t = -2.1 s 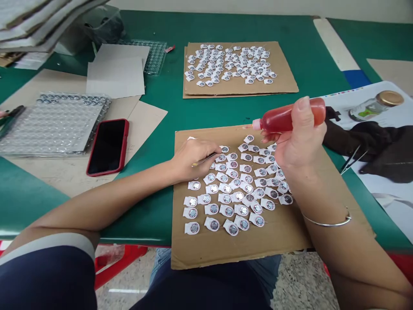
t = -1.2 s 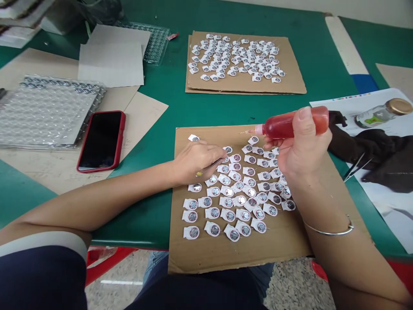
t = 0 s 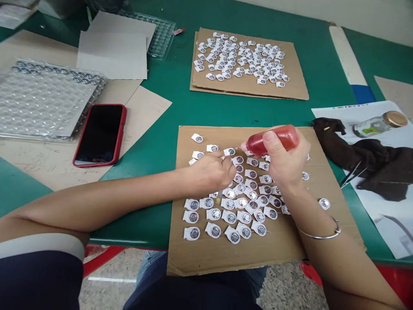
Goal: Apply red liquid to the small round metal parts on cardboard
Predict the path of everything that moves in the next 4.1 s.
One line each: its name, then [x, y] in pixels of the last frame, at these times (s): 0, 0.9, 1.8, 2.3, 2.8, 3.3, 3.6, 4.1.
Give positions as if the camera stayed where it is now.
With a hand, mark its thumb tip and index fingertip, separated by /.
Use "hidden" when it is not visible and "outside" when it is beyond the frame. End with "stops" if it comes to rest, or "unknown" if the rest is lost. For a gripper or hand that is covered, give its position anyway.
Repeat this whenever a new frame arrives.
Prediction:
red squeeze bottle with needle tip: [270, 141] [259, 145] [260, 142] [262, 140] [263, 141] [269, 142] [267, 143] [264, 143]
right hand: [267, 133]/[265, 134] [249, 142]/[256, 140] [249, 138]/[257, 139] [251, 136]/[259, 137] [249, 138]/[259, 140] [258, 137]/[265, 139] [254, 138]/[264, 139] [252, 139]/[261, 137]

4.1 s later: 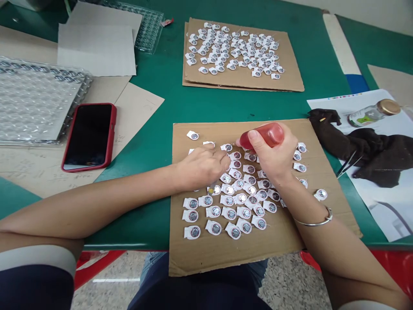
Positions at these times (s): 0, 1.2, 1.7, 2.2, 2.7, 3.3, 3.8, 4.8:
metal tweezers with yellow end: [217, 172] [216, 172] [214, 168] [213, 163] [213, 162] [207, 152] [205, 146] [206, 145]
left hand: [221, 161]/[222, 163] [218, 160]/[220, 163] [215, 159]/[221, 159] [215, 157]/[222, 159] [217, 157]/[223, 159] [220, 153]/[224, 153] [221, 151]/[224, 151] [222, 150]/[224, 151]

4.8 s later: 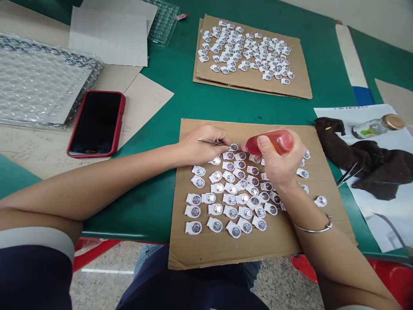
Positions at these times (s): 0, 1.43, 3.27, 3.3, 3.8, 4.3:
red squeeze bottle with needle tip: [269, 143] [266, 143] outside outside outside outside
metal tweezers with yellow end: [213, 142] [213, 143] [145, 95] [145, 95] [142, 95] [147, 104]
left hand: [229, 149]/[231, 150] [228, 149]/[230, 150] [175, 92]/[173, 96] [175, 92]/[173, 96] [171, 86]/[171, 94] [174, 94]/[177, 105]

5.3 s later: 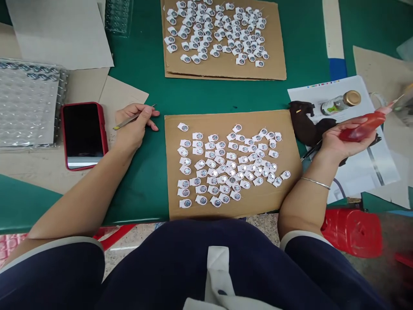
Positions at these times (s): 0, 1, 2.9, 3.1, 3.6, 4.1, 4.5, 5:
red squeeze bottle with needle tip: [364, 127] [357, 130] [311, 125] stops
metal tweezers with yellow end: [132, 118] [133, 122] [126, 121] [140, 175] [207, 142] [235, 122] stops
left hand: [150, 107]/[154, 111] [153, 117]/[154, 113] [136, 116]/[140, 104] [163, 166]/[175, 152] [181, 174]/[178, 143] [170, 135]/[164, 117] stops
right hand: [366, 138]/[365, 114] [362, 136]/[357, 118] [321, 118]/[337, 108] [256, 130]/[265, 107] [200, 152]/[199, 150] [219, 129]/[221, 129] stops

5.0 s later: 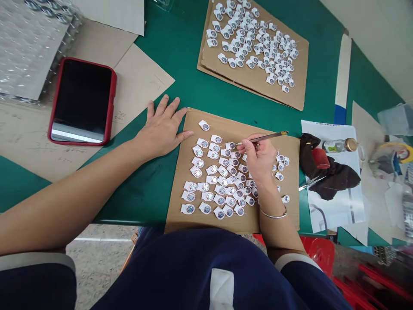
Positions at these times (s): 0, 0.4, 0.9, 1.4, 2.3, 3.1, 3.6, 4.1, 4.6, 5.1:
metal tweezers with yellow end: [263, 139] [260, 137] [285, 132] [248, 137] [253, 136] [243, 142] [235, 139] [231, 140] [239, 126] [230, 116]
right hand: [244, 140]/[247, 140] [242, 139]/[243, 140] [265, 129]/[258, 132] [234, 137]/[232, 137] [235, 138]/[233, 139] [228, 145]/[226, 146] [219, 142]/[217, 140] [214, 143]/[213, 144] [219, 129]/[219, 129] [216, 119]/[217, 120]

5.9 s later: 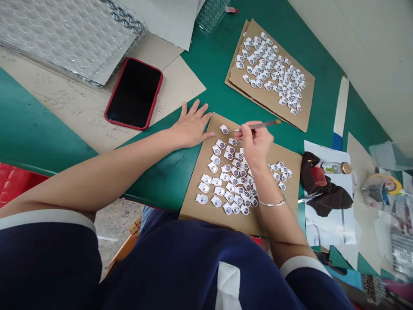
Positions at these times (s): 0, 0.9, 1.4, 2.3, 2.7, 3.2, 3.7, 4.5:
metal tweezers with yellow end: [258, 126] [245, 150] [260, 162] [249, 159] [263, 168] [260, 169] [278, 164] [267, 164]
right hand: [245, 125]/[243, 127] [229, 151]/[228, 151] [239, 160]/[238, 157] [236, 160]/[233, 160] [246, 168]/[245, 166] [241, 167]/[241, 169] [261, 163]/[260, 162] [253, 163]/[252, 163]

